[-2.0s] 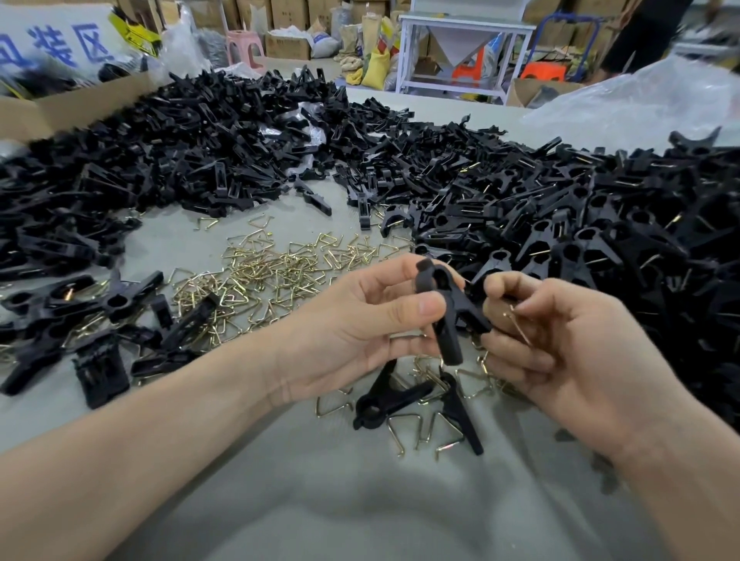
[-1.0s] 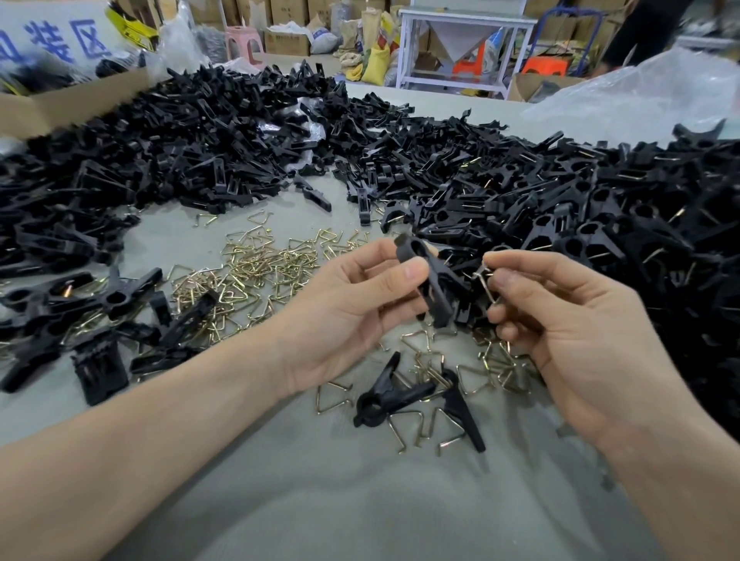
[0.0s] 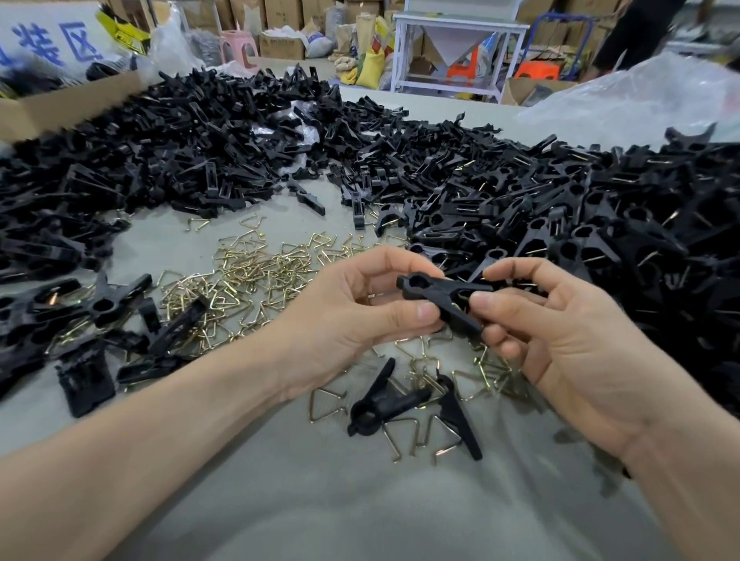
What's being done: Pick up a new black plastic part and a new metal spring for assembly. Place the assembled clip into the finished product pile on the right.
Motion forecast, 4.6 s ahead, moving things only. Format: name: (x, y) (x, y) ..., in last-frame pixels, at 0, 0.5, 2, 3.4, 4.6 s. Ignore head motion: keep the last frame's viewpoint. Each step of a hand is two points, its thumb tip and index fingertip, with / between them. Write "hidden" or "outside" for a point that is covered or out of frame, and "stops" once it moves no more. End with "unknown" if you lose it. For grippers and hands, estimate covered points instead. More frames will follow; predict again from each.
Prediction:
black plastic clip: (445, 298) (440, 312) (584, 205) hidden hidden
black plastic clip part: (308, 200) (308, 200) (308, 200) (301, 198) (432, 234)
left hand: (438, 320)/(448, 282) (452, 345)/(446, 302) (456, 301)/(476, 232) (332, 252)/(335, 269) (401, 260)/(383, 233)
right hand: (481, 310)/(478, 275) (480, 291)/(443, 288) (532, 216)/(557, 143) (343, 194)/(327, 193) (434, 258)/(435, 231)

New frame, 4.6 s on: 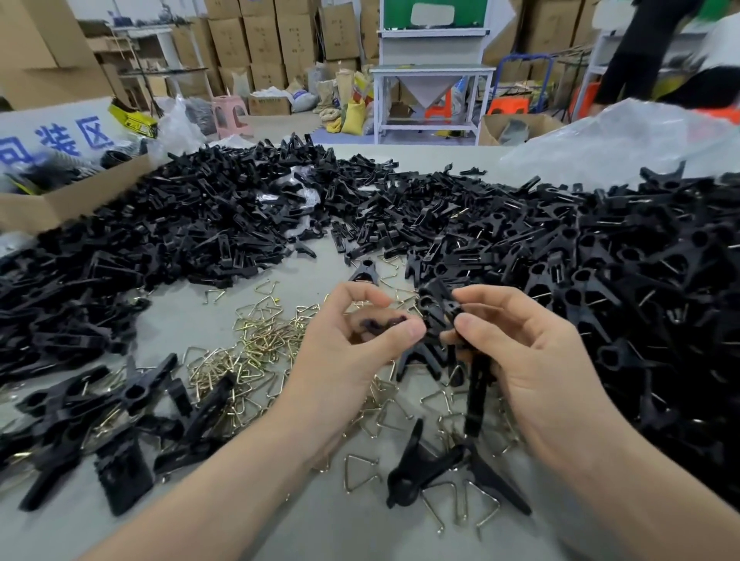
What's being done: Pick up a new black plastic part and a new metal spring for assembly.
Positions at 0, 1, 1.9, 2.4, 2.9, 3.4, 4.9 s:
black plastic clip part: (453, 312) (436, 325) (450, 356) (458, 354) (327, 263) (334, 270) (413, 323)
black plastic clip part: (382, 326) (417, 337) (430, 345) (437, 354) (343, 261) (361, 271) (435, 324)
left hand: (422, 330)/(399, 301) (413, 321)/(419, 296) (428, 334)/(436, 306) (447, 353)/(451, 313) (337, 275)/(336, 252) (360, 285)/(346, 260) (419, 349)/(447, 304)
right hand: (451, 321)/(450, 298) (450, 322)/(448, 311) (455, 325)/(424, 303) (454, 337)/(438, 342) (428, 343)/(414, 340) (379, 364)/(382, 373) (478, 311)/(480, 315)

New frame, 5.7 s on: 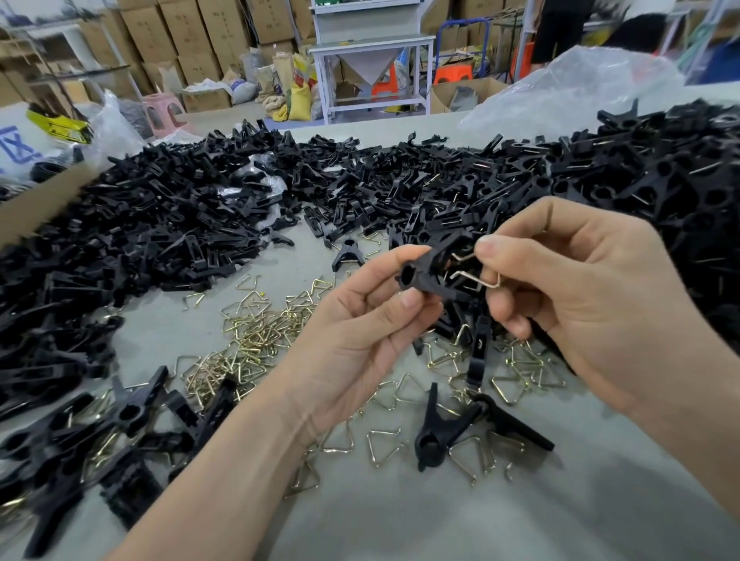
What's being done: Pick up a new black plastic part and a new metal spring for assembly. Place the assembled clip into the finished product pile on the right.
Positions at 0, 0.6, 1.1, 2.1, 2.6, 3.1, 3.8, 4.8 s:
black plastic clip part: (437, 272) (457, 292) (457, 287) (443, 285) (452, 298) hidden hidden hidden
black plastic clip part: (437, 285) (460, 302) (461, 296) (447, 292) (455, 308) hidden hidden hidden
brass wire spring: (475, 271) (473, 286) (469, 277) (453, 276) (468, 295) hidden hidden hidden
black plastic clip part: (348, 254) (348, 254) (348, 254) (348, 254) (348, 254) (348, 254) hidden (374, 247)
left hand: (424, 306)/(442, 256) (457, 326)/(458, 280) (458, 316)/(462, 284) (452, 304)/(456, 285) (454, 321)/(465, 272) (329, 306)/(306, 268) (328, 305)/(323, 287) (360, 250)/(343, 187)
right hand: (479, 253)/(491, 261) (476, 259)/(437, 276) (484, 249)/(404, 298) (462, 246)/(407, 280) (453, 342)/(458, 279) (594, 214)/(664, 156) (362, 246)/(356, 248) (358, 234)/(343, 239)

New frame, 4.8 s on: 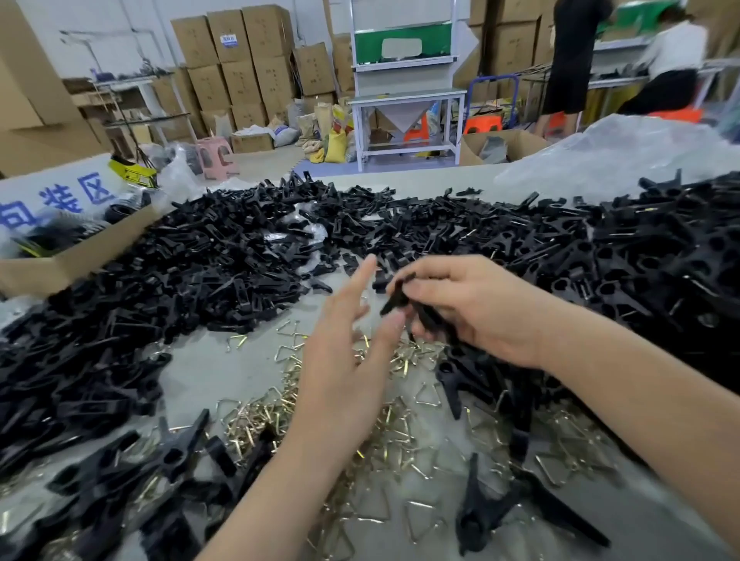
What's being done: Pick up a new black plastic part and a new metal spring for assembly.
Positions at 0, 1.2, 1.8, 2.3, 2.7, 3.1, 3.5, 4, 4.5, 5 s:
black plastic clip part: (414, 303) (506, 362) (491, 367) (494, 367) (498, 374) (496, 386) (482, 361) (414, 322) (478, 356) (478, 362)
brass wire spring: hidden hidden hidden hidden hidden hidden hidden hidden (514, 339) (523, 359)
left hand: (405, 311)/(392, 251) (505, 387)/(506, 346) (497, 382)/(489, 371) (502, 383)/(492, 353) (508, 387)/(505, 352) (520, 404)/(509, 368) (496, 389)/(473, 361) (424, 337)/(405, 315) (491, 388)/(469, 351) (494, 390)/(474, 356)
right hand: (401, 292)/(387, 297) (513, 383)/(521, 351) (503, 392)/(514, 375) (513, 373)/(501, 348) (521, 389)/(494, 375) (536, 388)/(496, 373) (497, 387)/(494, 326) (409, 384)/(406, 370) (523, 334)/(522, 353) (517, 349)/(510, 371)

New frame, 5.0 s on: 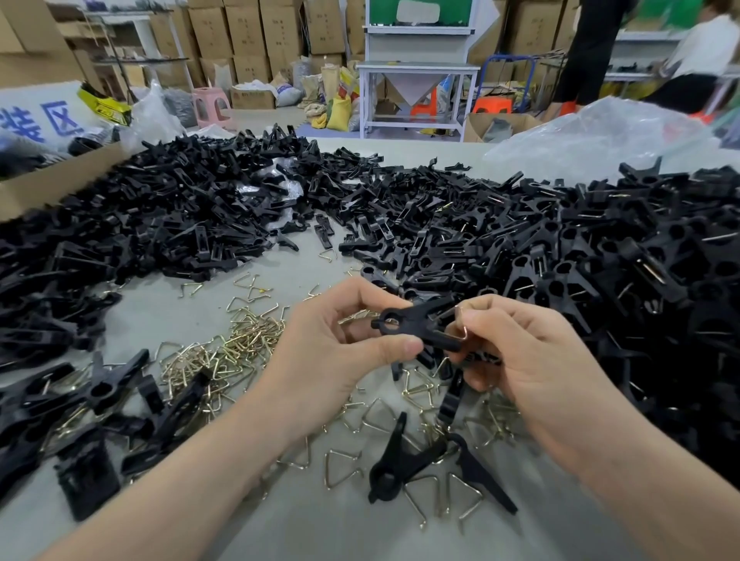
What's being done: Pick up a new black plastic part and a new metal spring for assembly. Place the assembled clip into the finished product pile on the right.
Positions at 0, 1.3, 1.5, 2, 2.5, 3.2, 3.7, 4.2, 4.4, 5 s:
black plastic clip part: (414, 323) (427, 331) (436, 328) (434, 340) (431, 352) hidden hidden hidden hidden hidden
black plastic clip part: (287, 244) (287, 244) (287, 244) (287, 244) (287, 244) (287, 244) (287, 244) (281, 242) (309, 257) (460, 306)
left hand: (424, 352)/(411, 316) (434, 360)/(432, 325) (447, 365)/(443, 314) (449, 362)/(447, 321) (451, 373)/(447, 311) (294, 286)/(288, 242) (246, 304)/(259, 301) (260, 287)/(257, 270) (305, 244)/(294, 180) (414, 324)/(416, 325)
right hand: (456, 315)/(443, 335) (458, 318)/(459, 351) (480, 299)/(415, 328) (461, 314)/(392, 333) (430, 345)/(392, 342) (572, 226)/(599, 138) (266, 247)/(275, 222) (289, 250)/(291, 255) (307, 276)/(317, 278) (452, 304)/(468, 293)

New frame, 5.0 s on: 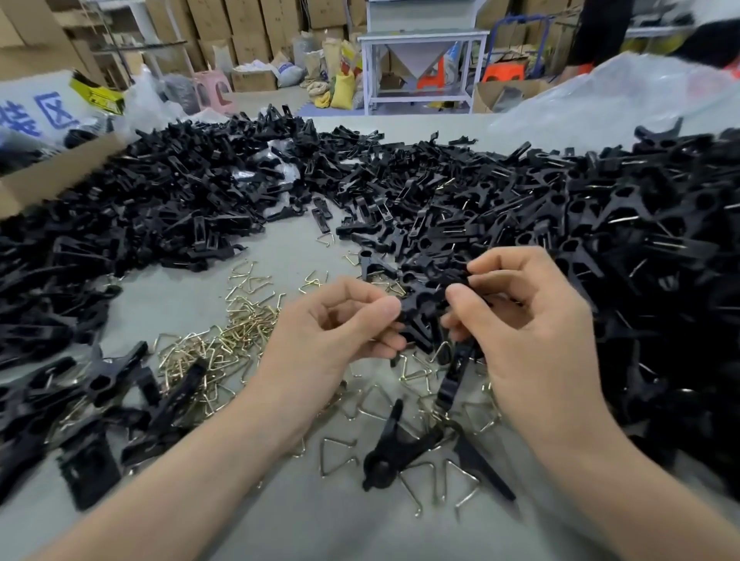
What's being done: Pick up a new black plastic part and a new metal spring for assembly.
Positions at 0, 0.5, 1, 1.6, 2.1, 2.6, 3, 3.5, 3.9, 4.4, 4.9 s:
black plastic clip part: (453, 289) (413, 306) (403, 313) (399, 312) (400, 313) (397, 323) (391, 316) (343, 264) (368, 283) (385, 294) (399, 308)
brass wire spring: hidden hidden hidden hidden hidden hidden hidden hidden hidden (444, 272) (426, 294)
left hand: (402, 311)/(406, 311) (412, 321)/(394, 313) (409, 328)/(411, 290) (401, 318)/(406, 294) (403, 325)/(412, 299) (416, 338)/(425, 295) (402, 335)/(387, 322) (355, 279)/(342, 265) (379, 306)/(364, 282) (392, 323)/(372, 300) (404, 336)/(393, 310)
right hand: (445, 288)/(461, 276) (413, 317)/(415, 301) (419, 307)/(423, 275) (418, 312)/(412, 300) (416, 314)/(412, 299) (427, 316)/(398, 309) (382, 360)/(385, 292) (367, 373)/(378, 350) (387, 349)/(399, 355) (467, 282)/(449, 260) (439, 303)/(430, 285)

